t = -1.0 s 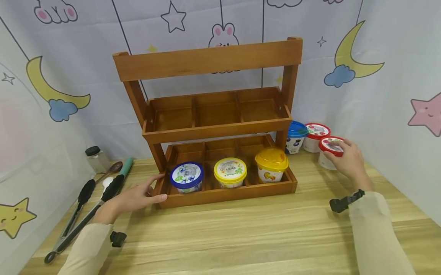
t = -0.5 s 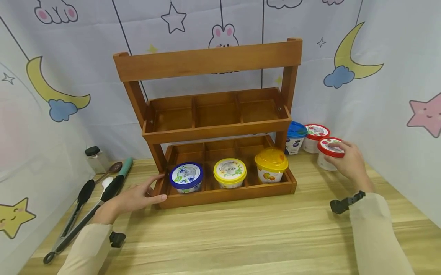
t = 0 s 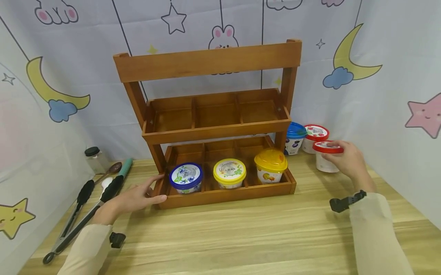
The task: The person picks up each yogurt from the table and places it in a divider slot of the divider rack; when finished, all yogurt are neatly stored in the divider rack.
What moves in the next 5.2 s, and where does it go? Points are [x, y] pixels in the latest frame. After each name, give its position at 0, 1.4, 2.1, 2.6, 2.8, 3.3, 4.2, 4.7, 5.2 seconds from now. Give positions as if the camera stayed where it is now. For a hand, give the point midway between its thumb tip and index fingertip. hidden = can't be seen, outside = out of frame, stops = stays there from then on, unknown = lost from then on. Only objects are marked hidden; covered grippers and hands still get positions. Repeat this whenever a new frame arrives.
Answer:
white yogurt cup with red lid: [328, 156] [320, 142] [313, 143] [293, 138] [277, 135] [228, 126] [177, 106] [169, 109] [171, 113]
right hand: [319, 149] [312, 135] [306, 136] [292, 132] [281, 131] [233, 122] [182, 113] [175, 120] [176, 124]

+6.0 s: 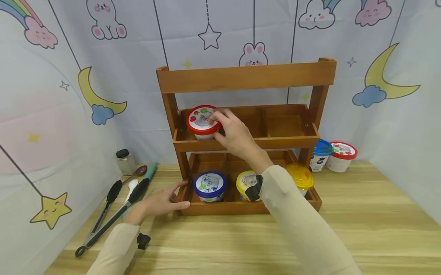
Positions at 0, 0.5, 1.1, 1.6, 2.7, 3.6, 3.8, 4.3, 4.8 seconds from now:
right hand: [208, 129] [220, 132] [236, 143] [253, 147] [318, 135] [316, 144] [315, 147] [315, 153] [317, 159]

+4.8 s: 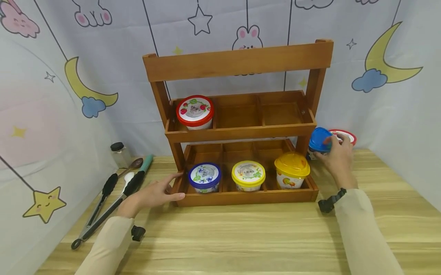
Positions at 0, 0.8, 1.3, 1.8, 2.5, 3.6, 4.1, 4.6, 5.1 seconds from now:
yogurt cup with triangular blue lid: [319, 143] [322, 146] [326, 138] [340, 127] [340, 113] [301, 112] [277, 114] [266, 111] [259, 112]
right hand: [314, 149] [316, 148] [317, 135] [326, 126] [322, 119] [285, 121] [268, 125] [266, 127] [261, 129]

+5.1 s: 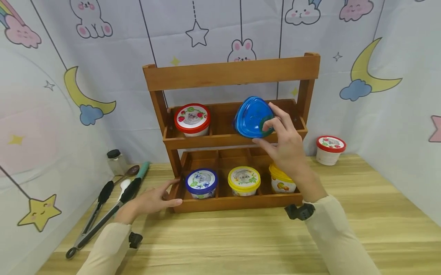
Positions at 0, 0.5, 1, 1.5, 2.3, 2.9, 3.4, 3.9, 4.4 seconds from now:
yogurt cup with triangular blue lid: [254, 118] [245, 113] stops
right hand: [255, 135] [245, 123] [245, 121] [246, 120] [268, 124] [285, 132] [296, 132] [302, 130] [317, 132]

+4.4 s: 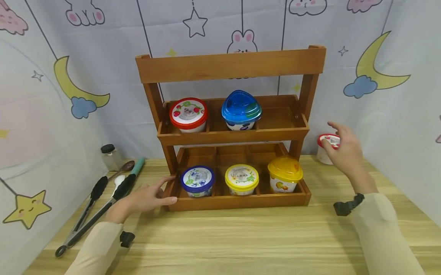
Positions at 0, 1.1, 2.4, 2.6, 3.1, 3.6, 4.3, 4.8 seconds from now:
right hand: [320, 131] [327, 153] [327, 161] [327, 160] [325, 153] [326, 156] [323, 152] [323, 144]

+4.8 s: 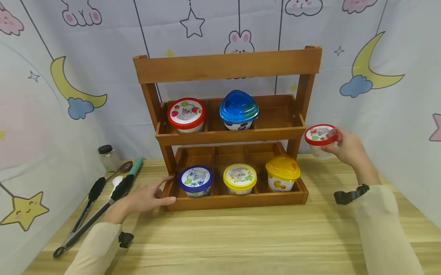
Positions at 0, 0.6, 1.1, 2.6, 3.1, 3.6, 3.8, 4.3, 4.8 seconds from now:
white yogurt cup with red lid: [322, 140] [324, 135] [329, 132] [286, 113] [288, 105] [289, 106] [288, 107] [287, 111] [287, 111]
right hand: [319, 143] [324, 136] [329, 131] [295, 120] [292, 116] [292, 117] stops

